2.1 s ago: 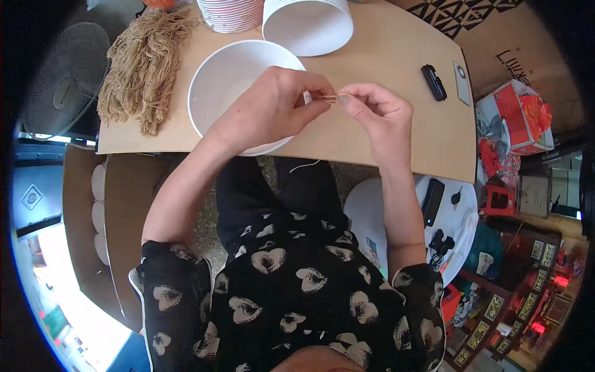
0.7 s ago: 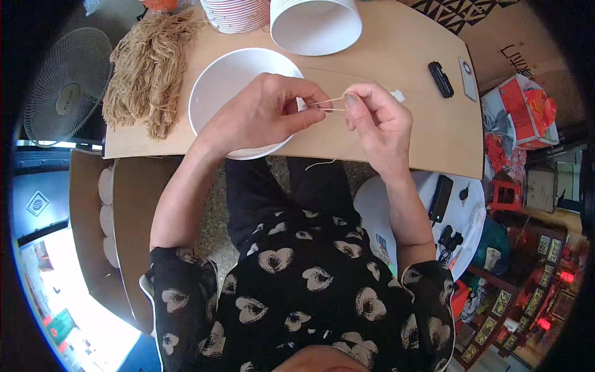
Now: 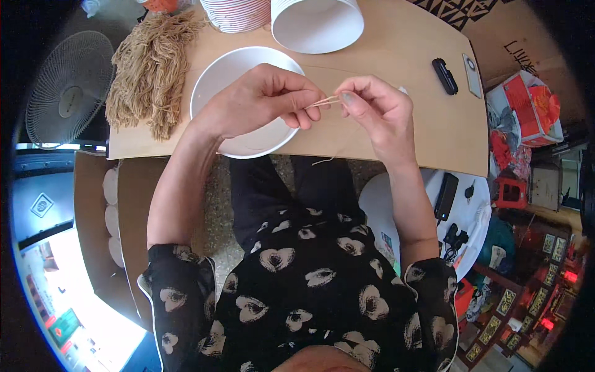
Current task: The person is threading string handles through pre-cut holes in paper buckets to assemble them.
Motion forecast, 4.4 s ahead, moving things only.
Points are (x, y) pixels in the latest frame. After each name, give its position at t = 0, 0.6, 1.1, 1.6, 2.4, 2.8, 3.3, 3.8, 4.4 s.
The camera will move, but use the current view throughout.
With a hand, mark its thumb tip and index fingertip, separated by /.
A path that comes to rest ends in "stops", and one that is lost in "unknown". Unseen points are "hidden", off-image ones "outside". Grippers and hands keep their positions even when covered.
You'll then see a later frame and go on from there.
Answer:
piece of tan twine: (327, 100) (321, 101) (323, 103) (321, 104) (321, 89) (310, 96) (312, 104) (317, 103) (318, 103)
left hand: (315, 97)/(322, 107) (310, 102)/(319, 108) (307, 111)/(318, 109) (308, 103)/(314, 82) (304, 96)/(304, 95) (303, 93)/(306, 93) (307, 103)/(308, 95) (306, 107)/(310, 95) (305, 102)/(307, 98)
right hand: (345, 96)/(337, 92) (341, 94)/(333, 87) (336, 93)/(326, 87) (324, 93)/(316, 91) (337, 80)/(328, 73) (319, 106)/(325, 98) (317, 107)/(316, 105) (326, 100)/(318, 102) (335, 104)/(325, 95)

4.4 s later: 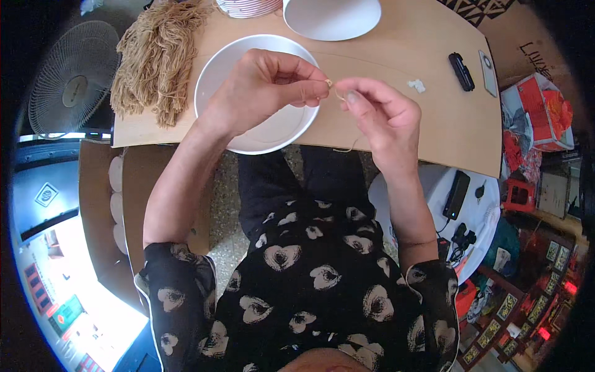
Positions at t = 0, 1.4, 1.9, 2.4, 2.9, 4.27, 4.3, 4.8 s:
white and orange paper bucket: (255, 93) (255, 93) (255, 93) (255, 93) (255, 93) (255, 93) (255, 93) (268, 93)
piece of tan twine: (335, 91) (332, 95) (337, 92) (342, 87) (353, 100) (350, 119) (352, 119) (339, 124)
left hand: (321, 90)/(323, 85) (319, 95)/(324, 85) (321, 99)/(326, 86) (332, 101)/(338, 91) (341, 102)/(344, 104) (339, 122)/(340, 116) (339, 124)/(340, 118) (321, 134)/(325, 126)
right hand: (353, 93)/(343, 83) (343, 92)/(336, 87) (357, 87)/(349, 81) (353, 83)/(348, 77) (367, 84)/(357, 79) (358, 119)/(361, 119) (360, 118)/(362, 117) (348, 118)/(358, 118)

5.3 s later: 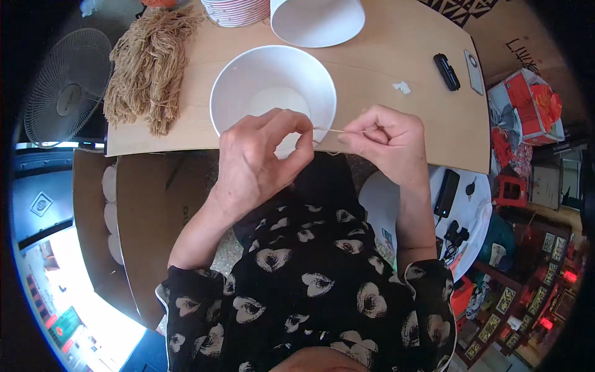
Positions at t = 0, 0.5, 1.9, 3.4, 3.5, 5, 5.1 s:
white and orange paper bucket: (272, 98) (281, 95) (259, 75) (257, 59) stops
piece of tan twine: (331, 130) (359, 115) (350, 141) (277, 114) (274, 114) (282, 112) (253, 101)
left hand: (306, 136)/(306, 130) (309, 143)/(316, 136) (224, 46)/(234, 28) (322, 152)/(324, 147) (322, 153)/(323, 147) (334, 139)/(339, 100) (325, 117)/(330, 80)
right hand: (345, 142)/(351, 131) (392, 95)/(397, 94) (412, 174)/(412, 174) (338, 135)/(345, 157) (338, 137)/(344, 158) (346, 120)/(334, 120) (347, 119)/(337, 122)

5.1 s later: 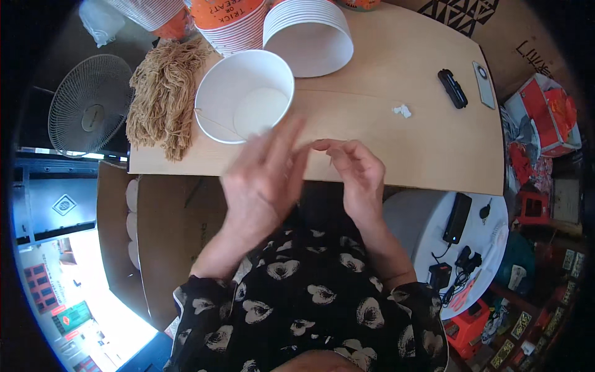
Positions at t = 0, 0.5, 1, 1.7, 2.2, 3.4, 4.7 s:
white and orange paper bucket: (245, 97) (242, 100) (237, 111) (241, 114) (239, 113) (239, 113) (234, 122)
piece of tan twine: (244, 138) (252, 160) (249, 169) (250, 168) (268, 145) (279, 119) (285, 128)
left hand: (307, 151)/(305, 116) (242, 140)/(245, 131) (234, 155)/(239, 149) (238, 160)/(243, 146) (261, 138)/(259, 134) (286, 164)/(281, 136) (258, 86)/(249, 74)
right hand: (332, 150)/(324, 153) (284, 155)/(285, 160) (270, 160)/(274, 168) (272, 154)/(272, 158) (285, 149)/(284, 145) (294, 124)/(294, 126) (292, 115)/(287, 119)

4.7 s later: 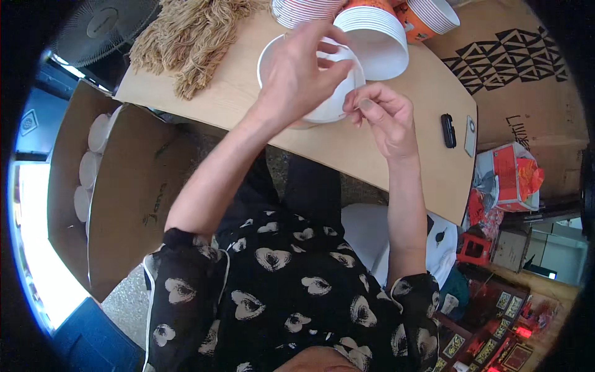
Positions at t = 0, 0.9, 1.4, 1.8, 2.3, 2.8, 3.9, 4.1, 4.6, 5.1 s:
white and orange paper bucket: (316, 82) (329, 65) stops
piece of tan twine: (351, 110) (357, 104) (332, 110) (325, 113) (325, 114) (324, 115) (331, 103) (328, 105) (327, 109) (322, 107)
left hand: (345, 64)/(340, 49) (341, 125)/(349, 116) (329, 127)/(330, 130) (317, 116)/(330, 116) (318, 118)/(326, 116) (317, 116)/(327, 113) (327, 94)/(331, 100) (321, 103)/(332, 97) (322, 118)/(329, 104) (319, 113)/(321, 102)
right hand: (366, 102)/(355, 103) (359, 119)/(357, 111) (345, 119)/(343, 111) (349, 121)/(351, 116) (350, 116)/(338, 110) (345, 113)/(350, 110) (336, 111)/(341, 109) (334, 109)/(339, 108) (337, 114)/(338, 110) (330, 116)/(335, 112)

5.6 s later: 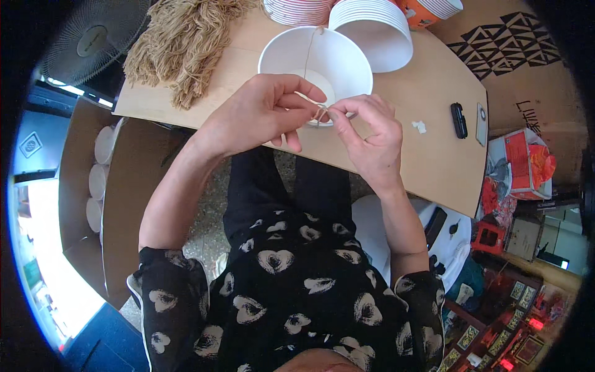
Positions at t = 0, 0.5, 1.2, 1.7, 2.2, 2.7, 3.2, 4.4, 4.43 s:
piece of tan twine: (320, 108) (326, 106) (333, 104) (336, 106) (335, 101) (329, 94) (327, 101) stops
left hand: (315, 114)/(318, 104) (328, 123)/(323, 104) (326, 112)/(322, 112) (324, 118)/(331, 113) (316, 110)/(328, 106) (321, 107)/(315, 86) (320, 113)/(325, 109) (316, 108)/(316, 102) (316, 109)/(314, 104)
right hand: (333, 117)/(338, 112) (340, 113)/(345, 111) (351, 111)/(353, 104) (352, 98)/(341, 103) (347, 94)/(344, 97) (336, 90)/(329, 92) (337, 89)/(328, 86) (327, 93)/(326, 96) (327, 93)/(326, 97)

